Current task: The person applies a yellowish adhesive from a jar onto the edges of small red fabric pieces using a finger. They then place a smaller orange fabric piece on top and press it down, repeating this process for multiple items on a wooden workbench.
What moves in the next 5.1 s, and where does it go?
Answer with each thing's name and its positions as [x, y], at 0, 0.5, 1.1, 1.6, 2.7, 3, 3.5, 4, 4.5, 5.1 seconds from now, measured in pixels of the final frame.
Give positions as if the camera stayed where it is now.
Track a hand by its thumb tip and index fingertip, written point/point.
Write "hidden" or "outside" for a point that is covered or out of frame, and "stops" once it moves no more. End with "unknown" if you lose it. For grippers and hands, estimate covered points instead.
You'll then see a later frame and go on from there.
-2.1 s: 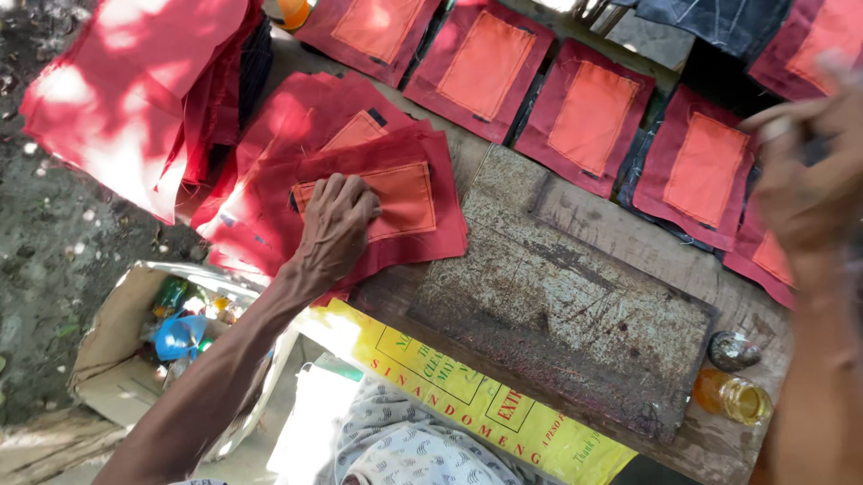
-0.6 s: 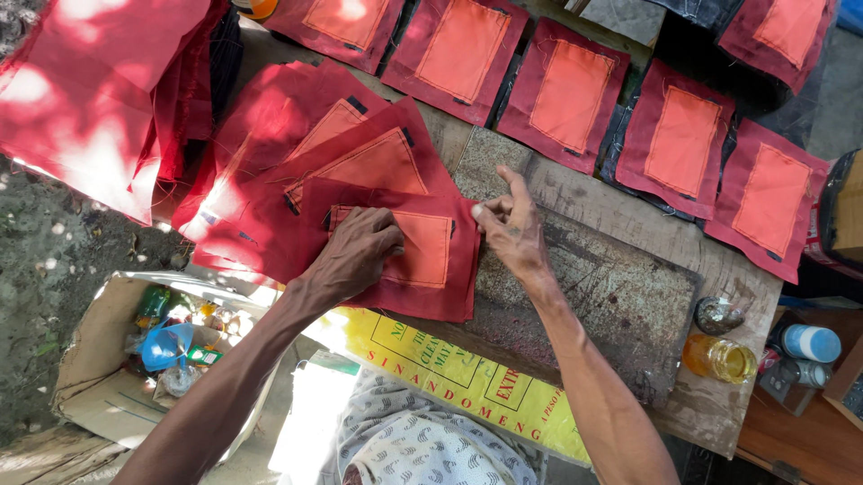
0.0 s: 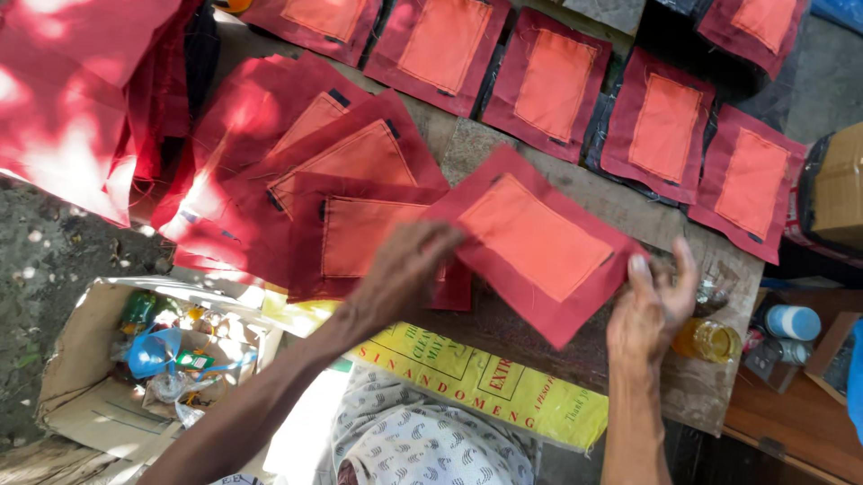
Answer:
red fabric panel with orange patch: [537, 238] [567, 263] [591, 286] [631, 282] stops
small stack of red panels with orange patches: [361, 238] [385, 224] [384, 167] stops
left hand: [438, 260]/[462, 236] [366, 183]/[369, 177] [567, 266]/[569, 253] [603, 314]/[640, 244] [588, 316]/[621, 238] [589, 318]/[625, 242] [598, 291]/[616, 242] stops
right hand: [635, 261]/[683, 239] [617, 320]/[671, 296] [635, 363]/[679, 345] [719, 389]/[712, 346] [609, 418]/[652, 370] [598, 415]/[639, 368] [574, 391]/[617, 345] [585, 387]/[628, 340] [541, 392]/[582, 329] [586, 409]/[626, 349]

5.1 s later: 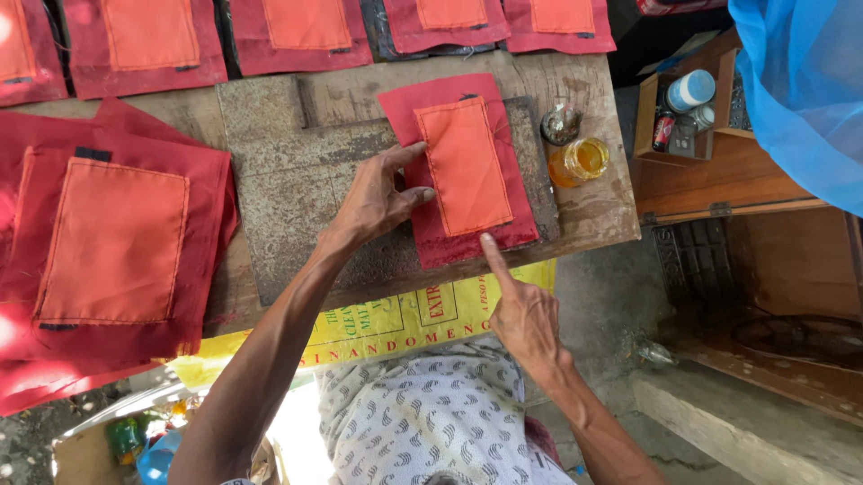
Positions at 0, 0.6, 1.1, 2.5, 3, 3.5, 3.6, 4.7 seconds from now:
red fabric panel with orange patch: [462, 166] [466, 172] [475, 161] [478, 153] [451, 179] [450, 186] [451, 186] [445, 189]
left hand: [429, 193]/[419, 137] [433, 179]/[429, 138] [424, 103]/[455, 98] [418, 192]/[415, 125] [406, 246]/[397, 163] [395, 259]/[392, 171] [400, 260]/[399, 168] [377, 213]/[377, 164]
right hand: [509, 299]/[501, 227] [452, 321]/[423, 255] [531, 294]/[525, 224] [619, 186]/[595, 148] [702, 184]/[750, 119] [509, 293]/[524, 222] [511, 297]/[526, 223] [469, 290]/[484, 217]

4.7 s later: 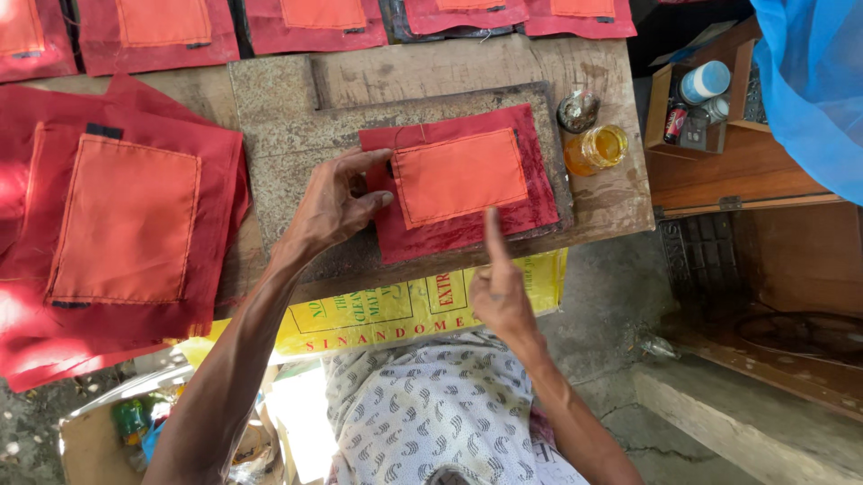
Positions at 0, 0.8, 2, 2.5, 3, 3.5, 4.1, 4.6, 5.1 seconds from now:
red fabric panel with orange patch: [458, 178] [461, 181] [457, 182] [459, 182] [458, 182] [465, 122] [477, 152] stops
left hand: [389, 200]/[390, 150] [395, 169]/[402, 151] [437, 142]/[458, 146] [441, 146]/[461, 148] [445, 155]/[465, 159] [449, 156]/[500, 95] [459, 202]/[447, 121] [452, 208]/[442, 117] [444, 191]/[440, 120]
right hand: [478, 281]/[496, 207] [528, 272]/[529, 205] [445, 311]/[407, 246] [435, 304]/[400, 242] [453, 335]/[421, 312] [617, 186]/[592, 155] [659, 190]/[625, 163] [523, 298]/[534, 225] [494, 298]/[493, 220]

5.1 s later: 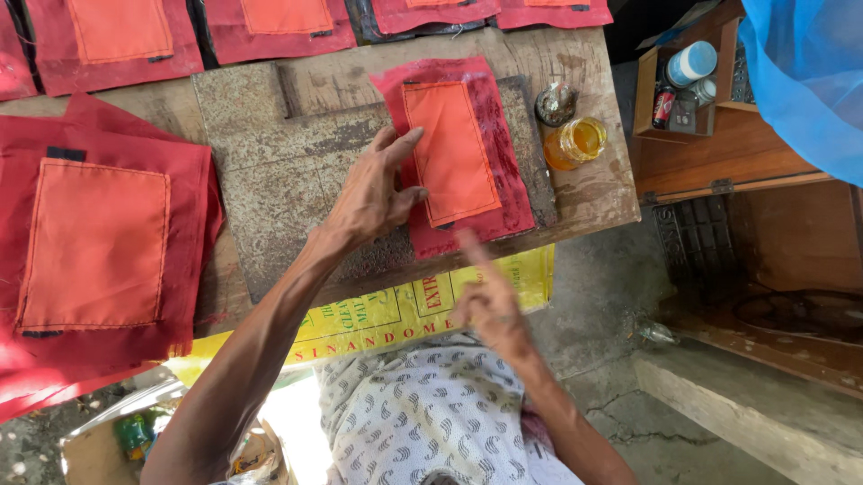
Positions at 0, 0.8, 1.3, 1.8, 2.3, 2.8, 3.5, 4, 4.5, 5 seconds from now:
red fabric panel with orange patch: [452, 151] [446, 155] [449, 160] [443, 156] [442, 155] [446, 161] [444, 159] [457, 163] [421, 114] [375, 78]
left hand: [421, 197]/[413, 125] [413, 192]/[407, 123] [412, 194]/[403, 125] [414, 195]/[402, 122] [412, 196]/[403, 125] [412, 196]/[404, 125] [411, 183]/[403, 116] [428, 98]/[451, 95] [353, 113]/[410, 67] [325, 93]/outside
right hand: [478, 302]/[473, 223] [473, 297]/[463, 220] [544, 289]/[525, 215] [511, 288]/[486, 229] [510, 279]/[497, 209] [470, 311]/[440, 243] [448, 308]/[409, 247] [546, 318]/[496, 285] [617, 179]/[588, 145] [621, 183]/[598, 145]

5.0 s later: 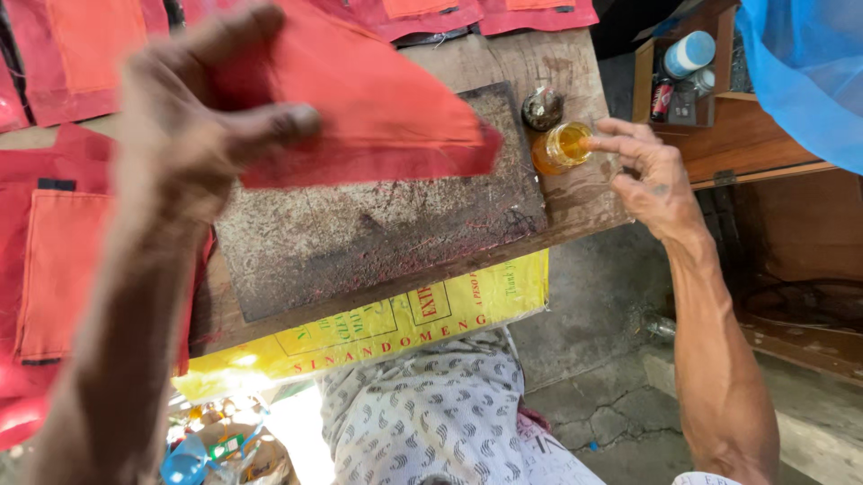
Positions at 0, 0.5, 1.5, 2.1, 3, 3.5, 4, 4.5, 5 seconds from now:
red fabric panel with orange patch: [361, 101] [433, 202] [435, 202] [439, 198] [438, 204] stops
left hand: [311, 120]/[276, 22] [398, 238]/[366, 182] [396, 245]/[370, 182] [399, 253]/[377, 179] [348, 201]/[330, 158] stops
right hand: [619, 189]/[594, 151] [673, 177]/[650, 116] [711, 247]/[713, 236] [497, 302]/[507, 230] [430, 310]/[421, 243] [441, 321]/[402, 274] [549, 297]/[535, 227] [538, 283]/[505, 225] [519, 285]/[509, 219]

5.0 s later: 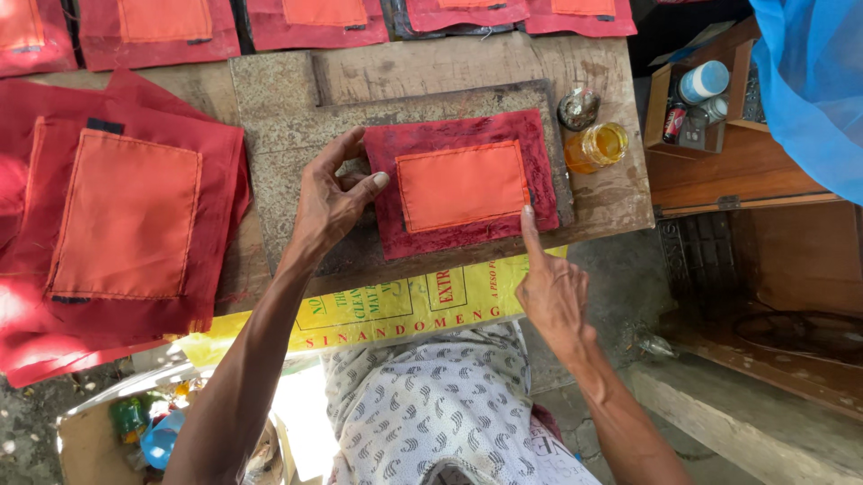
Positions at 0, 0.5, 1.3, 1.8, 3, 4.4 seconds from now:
red fabric panel with orange patch: [461, 186] [464, 189] [461, 197] [459, 201] hidden outside
left hand: [386, 177]/[362, 126] [383, 171]/[347, 118] [416, 215]/[395, 173] [383, 223]/[343, 190] outside outside
right hand: [534, 276]/[533, 208] [421, 315]/[390, 248] [545, 290]/[539, 231] [534, 286]/[530, 221] [503, 191]/[511, 122] outside

